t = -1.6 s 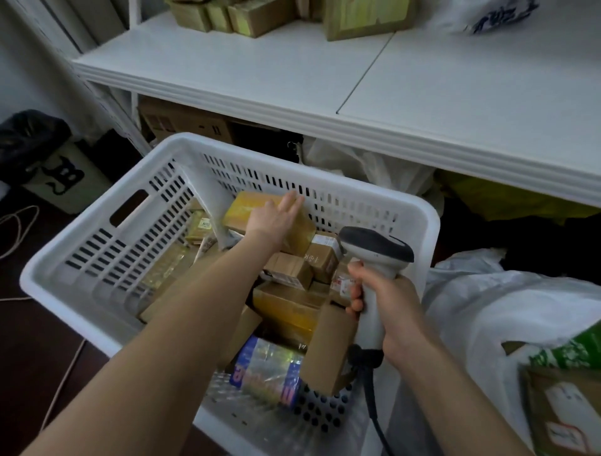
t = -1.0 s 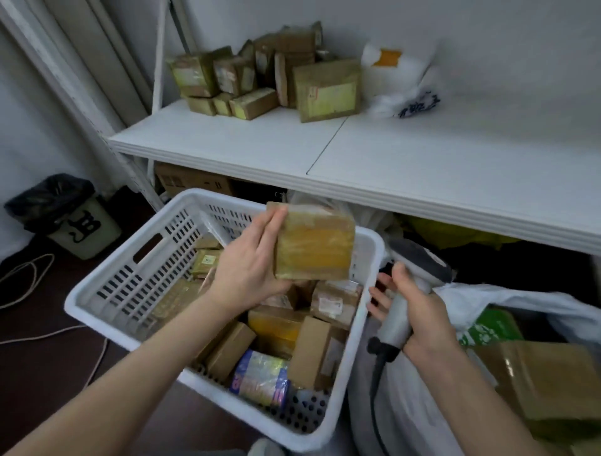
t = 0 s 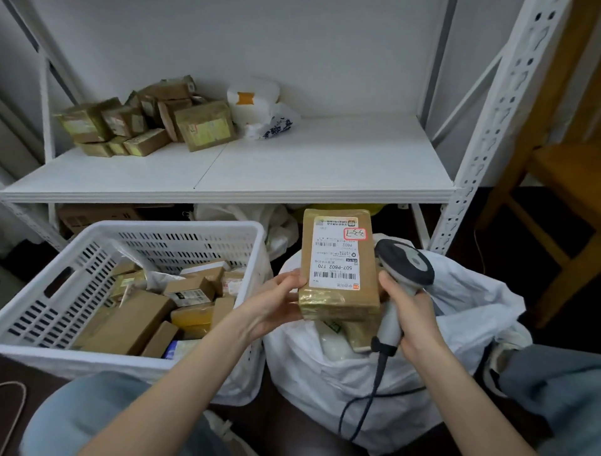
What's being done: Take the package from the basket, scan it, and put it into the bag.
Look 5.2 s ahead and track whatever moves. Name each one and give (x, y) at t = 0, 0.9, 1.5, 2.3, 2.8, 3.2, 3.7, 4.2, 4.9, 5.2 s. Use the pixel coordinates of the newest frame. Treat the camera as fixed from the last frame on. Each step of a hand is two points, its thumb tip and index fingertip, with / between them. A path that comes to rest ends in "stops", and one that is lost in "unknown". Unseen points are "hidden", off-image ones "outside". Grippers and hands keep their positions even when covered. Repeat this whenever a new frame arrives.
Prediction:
gray and black barcode scanner: (399, 285) (398, 352) (403, 354) (420, 348) (502, 288) (517, 314) (493, 250) (477, 255) (417, 269) (423, 268)
yellow-taped cardboard box: (339, 263) (352, 260) (355, 260) (367, 256) (452, 250) (457, 268) (429, 258) (405, 269) (406, 292) (406, 292)
large white woven sack: (394, 348) (394, 348) (394, 348) (394, 348) (394, 348) (334, 345) (334, 326) (339, 321) (362, 328) (364, 336)
left hand: (312, 284)/(312, 278) (330, 288)/(315, 265) (333, 286)/(318, 263) (335, 279)/(327, 259) (423, 250)/(406, 245) (427, 269)/(403, 269) (396, 259)/(374, 262) (396, 302)/(388, 269) (297, 265)/(275, 250) (299, 265)/(288, 269)
right hand: (376, 276)/(378, 275) (367, 345)/(380, 376) (371, 344)/(376, 371) (387, 338)/(393, 368) (478, 275)/(477, 285) (491, 309)/(509, 315) (470, 258)/(479, 247) (449, 268)/(464, 258) (399, 281)/(409, 273) (404, 281)/(414, 272)

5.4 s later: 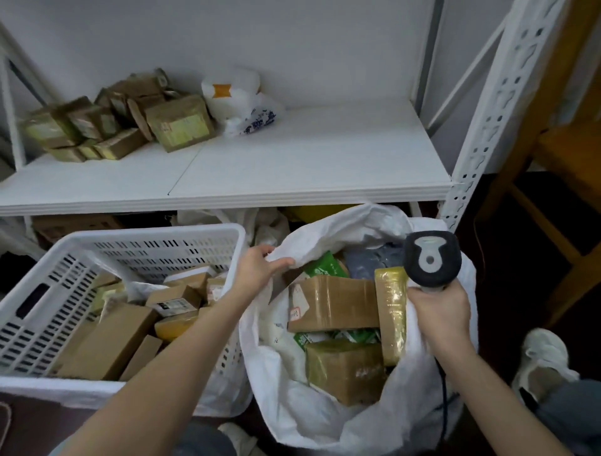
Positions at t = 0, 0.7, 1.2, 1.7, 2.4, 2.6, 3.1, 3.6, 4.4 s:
gray and black barcode scanner: (431, 267) (505, 188) (460, 265) (512, 197) (470, 261) (451, 277) (532, 182) (540, 210) (420, 119)
large white woven sack: (357, 329) (355, 299) (352, 325) (341, 307) (342, 332) (343, 340) (348, 308) (343, 318) (308, 310)
left hand: (293, 257)/(281, 257) (248, 140)/(251, 148) (290, 252)/(286, 208) (261, 184)/(259, 177) (276, 278)/(272, 239) (275, 284)/(267, 251) (258, 172)/(256, 161) (237, 181)/(238, 170) (191, 185)/(190, 179)
right hand: (411, 286)/(420, 276) (452, 212)/(468, 204) (432, 285)/(450, 271) (458, 221)/(473, 206) (434, 287)/(452, 269) (418, 298)/(437, 284) (471, 212)/(500, 191) (485, 233)/(512, 212) (377, 162)/(388, 143)

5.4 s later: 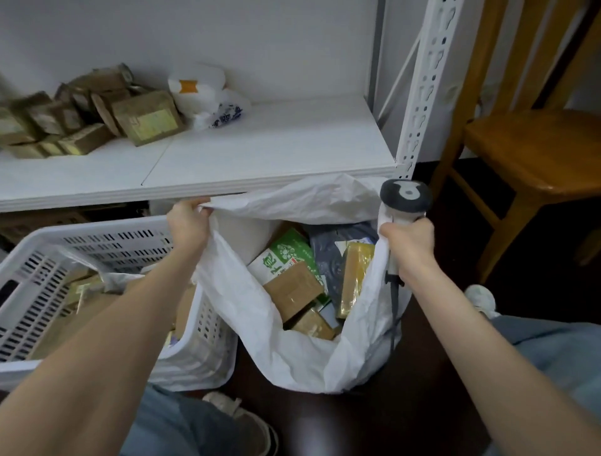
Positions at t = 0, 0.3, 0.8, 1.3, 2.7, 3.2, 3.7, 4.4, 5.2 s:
gray and black barcode scanner: (403, 209) (382, 206) (396, 203) (398, 246) (353, 203) (375, 217) (378, 255) (333, 246) (314, 233)
large white woven sack: (305, 282) (306, 283) (300, 285) (298, 298) (300, 286) (308, 288) (317, 292) (317, 298) (321, 294)
left hand: (205, 203)/(205, 197) (215, 201)/(213, 195) (188, 190)/(191, 188) (190, 223)/(190, 234) (277, 190)/(285, 170) (282, 215)/(290, 194) (291, 303)/(267, 265) (290, 271)/(288, 255) (271, 262)/(270, 234)
right hand: (384, 224)/(393, 212) (363, 228)/(369, 216) (375, 222)/(384, 208) (381, 263)/(393, 251) (337, 212)/(357, 204) (359, 231)/(367, 227) (361, 267)/(372, 263) (315, 252)/(324, 246) (296, 237)/(305, 233)

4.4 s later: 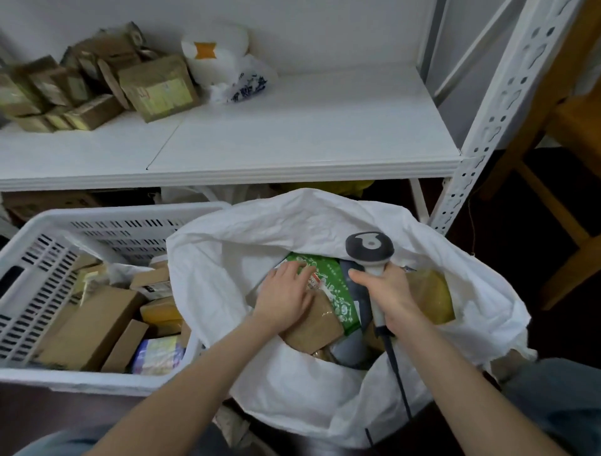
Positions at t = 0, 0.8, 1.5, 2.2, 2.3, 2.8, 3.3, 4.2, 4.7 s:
gray and black barcode scanner: (372, 265) (347, 243) (332, 290) (283, 259) (287, 255) (300, 262) (308, 304) (190, 286) (205, 278)
large white woven sack: (343, 315) (347, 311) (358, 305) (378, 296) (386, 295) (381, 307) (389, 302) (379, 301) (379, 301)
left hand: (314, 290)/(312, 267) (291, 272)/(291, 238) (270, 322)/(260, 275) (245, 253)/(220, 231) (255, 258)/(242, 242) (263, 283)/(245, 250) (275, 357)/(254, 298) (174, 310)/(160, 285) (194, 304)/(175, 306)
right hand: (348, 271)/(360, 263) (325, 249)/(335, 242) (303, 292)/(308, 292) (259, 261)/(262, 267) (264, 257)/(265, 264) (279, 261)/(280, 263) (283, 301)/(283, 304) (166, 277)/(170, 286) (188, 275)/(189, 284)

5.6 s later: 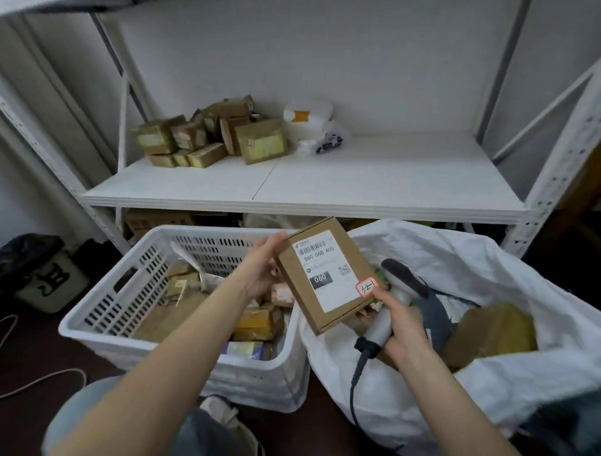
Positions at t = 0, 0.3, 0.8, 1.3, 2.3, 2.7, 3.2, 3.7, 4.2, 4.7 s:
gray and black barcode scanner: (394, 299) (415, 309) (420, 344) (426, 346) (456, 305) (403, 286) (304, 272) (313, 270) (333, 263) (420, 296)
flat brown box with 060 label: (328, 275) (348, 273) (371, 304) (376, 302) (411, 294) (438, 305) stops
small taped box with white label and red sticker: (283, 294) (283, 294) (283, 294) (283, 294) (283, 294) (283, 294) (283, 294) (295, 288) (268, 236) (365, 273)
left hand: (290, 236)/(288, 242) (322, 284)/(319, 274) (352, 316)/(336, 289) (357, 314)/(344, 289) (410, 289)/(398, 278) (345, 273)/(350, 269) (282, 296)/(266, 275) (286, 274)/(280, 285) (252, 250)/(255, 250) (342, 299)/(338, 278)
right hand: (367, 291)/(370, 289) (392, 298)/(397, 298) (390, 334)/(393, 361) (399, 335)/(403, 364) (431, 293)/(430, 306) (381, 279)/(383, 287) (288, 269)/(289, 274) (298, 270)/(299, 273) (312, 261)/(314, 260) (386, 295)/(395, 286)

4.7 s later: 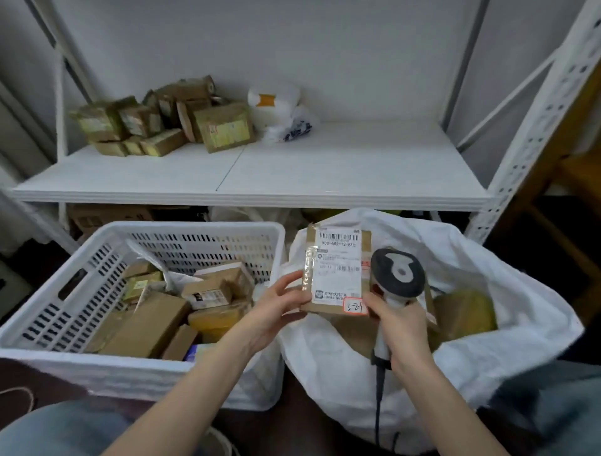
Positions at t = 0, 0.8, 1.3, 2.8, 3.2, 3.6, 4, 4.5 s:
gray and black barcode scanner: (393, 291) (397, 343) (409, 335) (270, 273) (254, 276) (282, 267) (347, 285) (379, 346)
small taped box with white label and red sticker: (337, 269) (352, 300) (342, 278) (347, 270) stops
small brown box with 010 label: (207, 293) (207, 293) (207, 293) (207, 293) (203, 292) (222, 257) (303, 269) (336, 298)
left hand: (314, 298)/(310, 275) (334, 333)/(325, 297) (324, 305)/(312, 278) (240, 294)/(233, 279) (217, 292)/(215, 271) (214, 236)/(214, 240) (288, 273)/(293, 265) (326, 304)/(321, 287)
right hand: (359, 292)/(369, 282) (370, 334)/(370, 360) (380, 321)/(377, 337) (252, 271)/(254, 275) (239, 277)/(240, 282) (262, 268)/(263, 267) (315, 287)/(323, 279) (352, 342)/(357, 363)

